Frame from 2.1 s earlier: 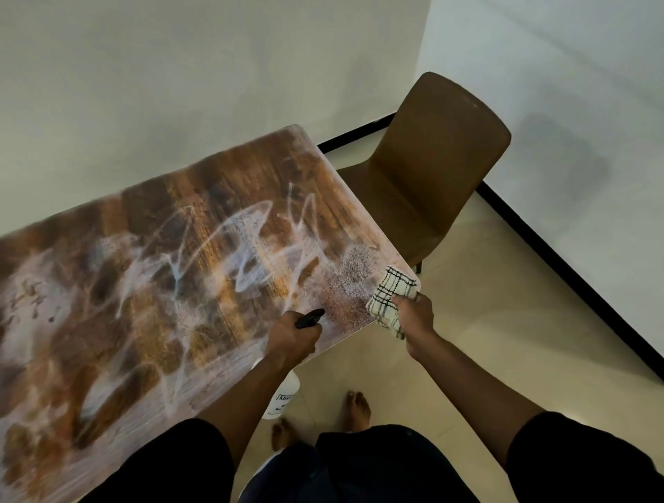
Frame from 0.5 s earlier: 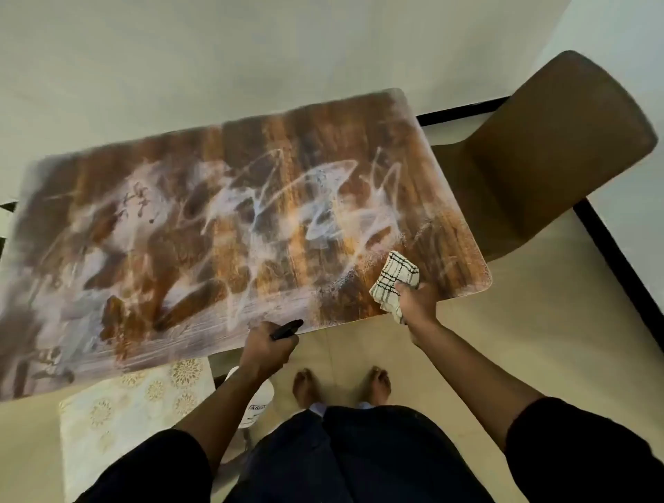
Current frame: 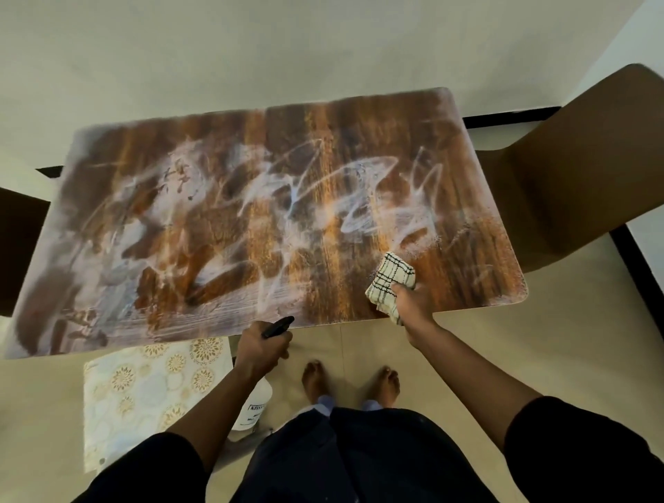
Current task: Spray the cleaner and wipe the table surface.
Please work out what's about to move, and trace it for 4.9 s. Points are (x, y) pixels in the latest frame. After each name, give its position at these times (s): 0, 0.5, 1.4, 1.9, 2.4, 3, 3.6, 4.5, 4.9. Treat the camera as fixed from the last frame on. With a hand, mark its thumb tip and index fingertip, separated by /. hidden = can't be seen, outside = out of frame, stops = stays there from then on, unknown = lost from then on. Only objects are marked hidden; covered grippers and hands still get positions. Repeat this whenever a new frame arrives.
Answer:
white spray bottle with black nozzle: (255, 390) (254, 352) (375, 287) (390, 287) (411, 277) (408, 283) (380, 295) (280, 334) (237, 355)
folded checkered cloth: (390, 283) (379, 281) (507, 248) (432, 280) (514, 275) (460, 287) (458, 278) (379, 282) (298, 297)
left hand: (284, 336)/(286, 347) (298, 316)/(307, 310) (418, 251)/(425, 256) (427, 247)/(421, 253) (440, 242)/(454, 239) (436, 247)/(445, 249) (406, 256)/(408, 260) (301, 284)/(306, 294) (254, 301)/(259, 311)
right hand: (392, 287)/(388, 287) (384, 286)/(380, 281) (499, 256)/(519, 243) (409, 306)/(415, 271) (489, 289)/(503, 266) (444, 313)/(449, 283) (438, 302)/(446, 272) (360, 305)/(369, 275) (296, 327)/(290, 294)

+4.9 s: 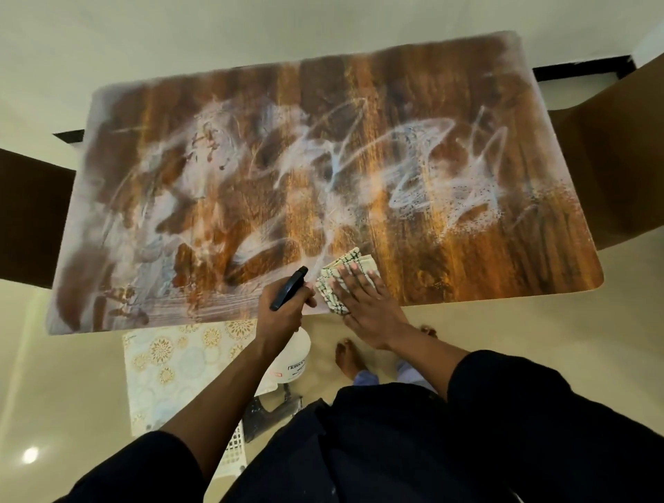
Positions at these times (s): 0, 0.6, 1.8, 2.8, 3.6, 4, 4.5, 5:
white spray bottle with black nozzle: (288, 342) (270, 362) (273, 356) (350, 343) (450, 301) (470, 280) (469, 266) (468, 245)
folded checkered cloth: (347, 279) (380, 266) (350, 281) (480, 276) (518, 236) (584, 232) (563, 263) (564, 205)
left hand: (304, 285)/(309, 297) (279, 305)/(287, 318) (281, 295)/(289, 308) (371, 288)/(374, 299) (467, 247)/(471, 250) (498, 228)/(491, 231) (506, 223)/(509, 235) (493, 200)/(500, 207)
right hand: (345, 311)/(337, 276) (360, 290)/(369, 257) (350, 316)/(341, 281) (473, 310)/(471, 274) (508, 263)/(507, 232) (562, 252)/(573, 225) (536, 284)/(558, 257) (542, 224)/(557, 197)

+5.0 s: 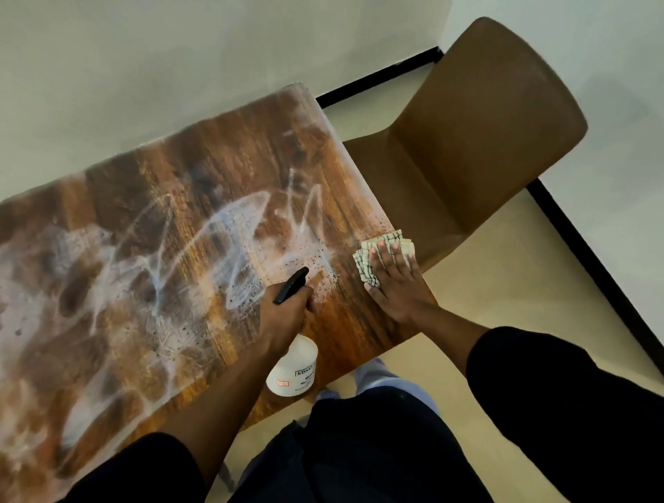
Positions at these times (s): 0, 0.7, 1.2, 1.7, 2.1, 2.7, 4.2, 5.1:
white spray bottle with black nozzle: (294, 351) (279, 354) (260, 375) (274, 358) (287, 327) (302, 299) (303, 314) (275, 300)
folded checkered cloth: (383, 257) (376, 243) (378, 232) (346, 266) (374, 215) (347, 173) (337, 246) (324, 218)
left hand: (306, 290)/(314, 296) (295, 293)/(295, 304) (280, 311)/(280, 321) (291, 300)/(289, 307) (301, 273)/(307, 284) (308, 246)/(314, 251) (300, 262)/(311, 266) (279, 250)/(287, 256)
right hand: (370, 282)/(376, 250) (367, 274)/(370, 240) (362, 257)/(368, 226) (350, 297)/(339, 266) (366, 243)/(369, 209) (340, 200)/(340, 170) (342, 278)/(330, 248) (321, 248)/(320, 218)

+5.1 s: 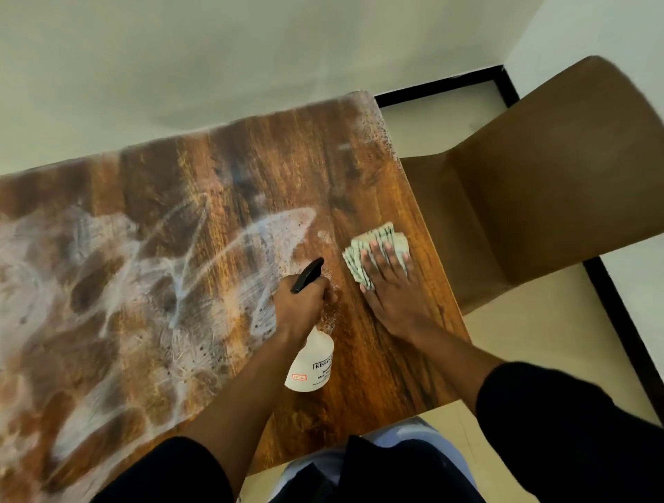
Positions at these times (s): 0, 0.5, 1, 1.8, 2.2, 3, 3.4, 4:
white spray bottle with black nozzle: (310, 343) (327, 306) (330, 261) (327, 237) (326, 234) (323, 223) (311, 221) (298, 227)
folded checkered cloth: (375, 253) (389, 207) (380, 161) (372, 135) (375, 148) (377, 151) (363, 98) (300, 104)
left hand: (323, 286)/(331, 295) (336, 248)/(340, 253) (334, 208)/(342, 216) (332, 184)/(336, 189) (331, 184)/(338, 191) (329, 174)/(336, 180) (313, 168)/(321, 175) (301, 173)/(301, 181)
right hand: (366, 286)/(370, 252) (373, 239)/(381, 204) (368, 184)/(373, 154) (362, 151)/(365, 134) (366, 169)/(369, 146) (368, 171)/(372, 148) (348, 118)/(354, 89) (294, 123)/(292, 94)

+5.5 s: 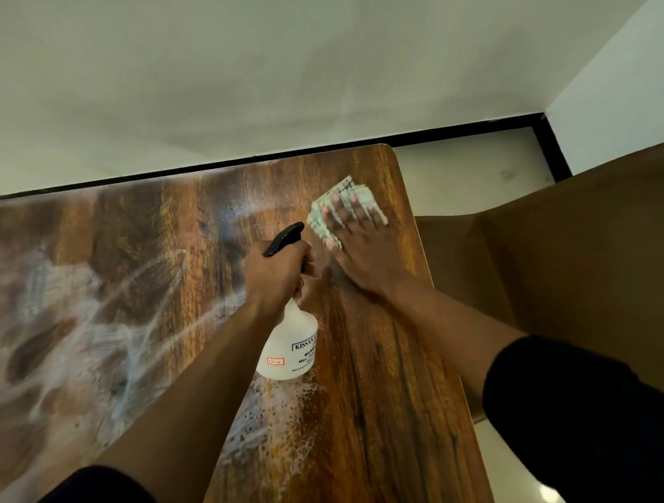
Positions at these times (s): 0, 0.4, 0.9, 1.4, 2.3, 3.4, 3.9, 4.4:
white spray bottle with black nozzle: (288, 320) (248, 313) (192, 287) (145, 286) (112, 313) (76, 393) (40, 417) outside
folded checkered cloth: (347, 211) (375, 193) (257, 172) (279, 171) (283, 173) (210, 203) (169, 261) (111, 255)
left hand: (303, 253)/(311, 264) (267, 243)/(271, 239) (205, 222)/(205, 198) (150, 220)/(154, 204) (118, 246)/(123, 246) (67, 317)/(72, 316) (39, 338)/(26, 331) (3, 328)/(5, 312)
right hand: (334, 244)/(331, 208) (366, 220)/(370, 184) (238, 194)/(241, 163) (259, 188)/(270, 157) (265, 185)/(278, 158) (192, 228)/(195, 195) (162, 294)/(164, 260) (95, 286)/(99, 250)

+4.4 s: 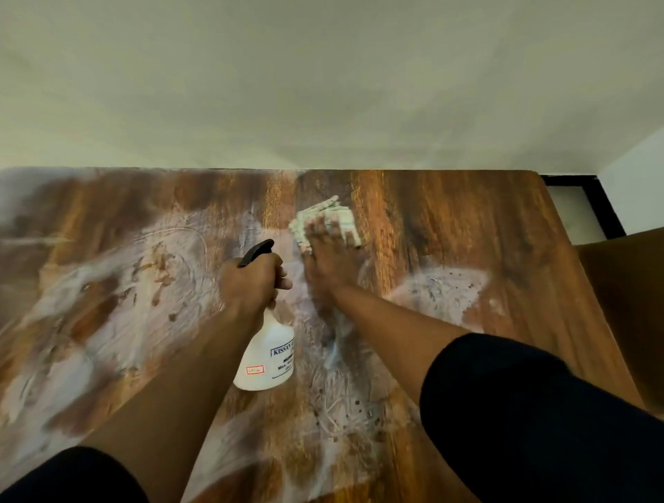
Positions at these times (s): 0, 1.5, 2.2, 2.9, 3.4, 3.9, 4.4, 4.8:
white spray bottle with black nozzle: (266, 334) (198, 289) (176, 328) (172, 385) (144, 359) (85, 331) (69, 325) (68, 329)
folded checkered cloth: (325, 225) (343, 172) (225, 227) (247, 239) (227, 221) (156, 213) (188, 182) (155, 177)
left hand: (276, 264)/(280, 251) (212, 230)/(210, 221) (185, 264)/(187, 254) (170, 310)/(166, 303) (142, 289)/(140, 278) (83, 262)/(80, 248) (69, 256)/(71, 232) (58, 260)/(59, 238)
right hand: (307, 250)/(312, 220) (329, 185)/(336, 166) (223, 255)/(214, 230) (237, 266)/(232, 240) (225, 244)/(222, 219) (141, 240)/(144, 212) (181, 201)/(189, 175) (138, 197)/(143, 170)

